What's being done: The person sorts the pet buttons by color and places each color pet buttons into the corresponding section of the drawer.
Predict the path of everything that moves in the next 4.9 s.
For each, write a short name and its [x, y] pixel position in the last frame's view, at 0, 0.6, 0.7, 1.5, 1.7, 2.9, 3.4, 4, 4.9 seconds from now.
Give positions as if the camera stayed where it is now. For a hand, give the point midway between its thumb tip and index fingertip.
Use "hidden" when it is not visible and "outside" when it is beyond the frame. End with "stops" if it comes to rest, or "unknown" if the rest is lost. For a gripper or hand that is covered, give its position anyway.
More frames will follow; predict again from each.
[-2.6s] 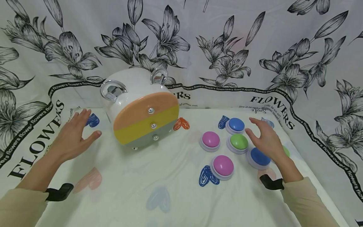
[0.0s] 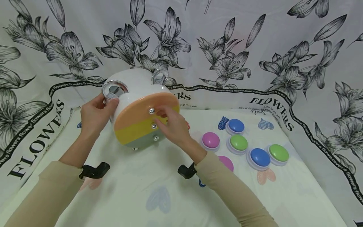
orange drawer with silver knob: [146, 110] [145, 110] [145, 110] [146, 112] [146, 113] [153, 121] [155, 123] [156, 126] [158, 128]
right hand: [151, 115] [146, 111] [145, 111] [150, 114] [151, 115] [160, 127] [164, 133] [166, 137] [169, 142]

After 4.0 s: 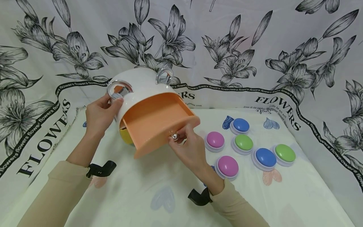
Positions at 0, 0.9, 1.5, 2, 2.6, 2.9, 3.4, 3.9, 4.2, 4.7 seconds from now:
right hand: [170, 137] [174, 142] [173, 143] [178, 146] [202, 146] [213, 152] [223, 162] [224, 166] stops

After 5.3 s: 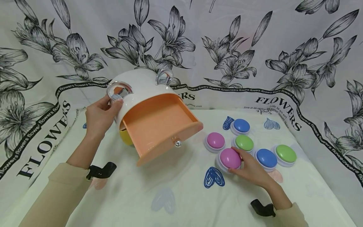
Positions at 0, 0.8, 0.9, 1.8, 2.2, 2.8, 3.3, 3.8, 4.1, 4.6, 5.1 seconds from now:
pink pet button: [230, 160] [233, 138] [233, 136] [219, 111] [207, 105] [181, 105] [159, 112] [143, 122] [143, 125] [142, 128] [143, 129]
right hand: [226, 160] [231, 138] [231, 135] [218, 111] [205, 105] [178, 104] [155, 111] [139, 121] [139, 123] [138, 127] [140, 128]

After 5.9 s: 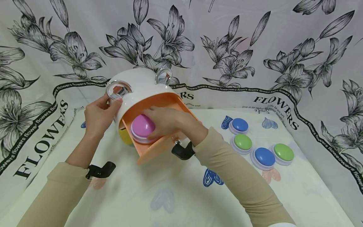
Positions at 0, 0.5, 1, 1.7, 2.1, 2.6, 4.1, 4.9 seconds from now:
right hand: [138, 127] [137, 119] [147, 109] [191, 95] [208, 100] [210, 118] [211, 139] [211, 138]

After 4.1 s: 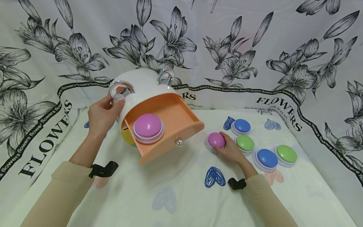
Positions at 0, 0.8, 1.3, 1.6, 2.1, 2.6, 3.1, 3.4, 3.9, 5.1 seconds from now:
pink pet button: [216, 141] [216, 141] [217, 134] [217, 130] [218, 120] [215, 111] [204, 103] [197, 102] [185, 106] [174, 114]
right hand: [213, 140] [213, 139] [214, 132] [214, 128] [215, 118] [212, 109] [201, 101] [194, 100] [181, 104] [168, 112]

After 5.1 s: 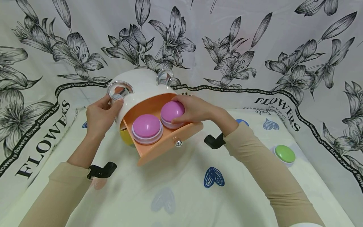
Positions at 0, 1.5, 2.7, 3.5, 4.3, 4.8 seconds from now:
pink pet button: [147, 128] [147, 128] [147, 128] [147, 128] [146, 127] [143, 121]
right hand: [167, 112] [173, 102] [179, 140] [172, 144] [172, 142] [169, 133]

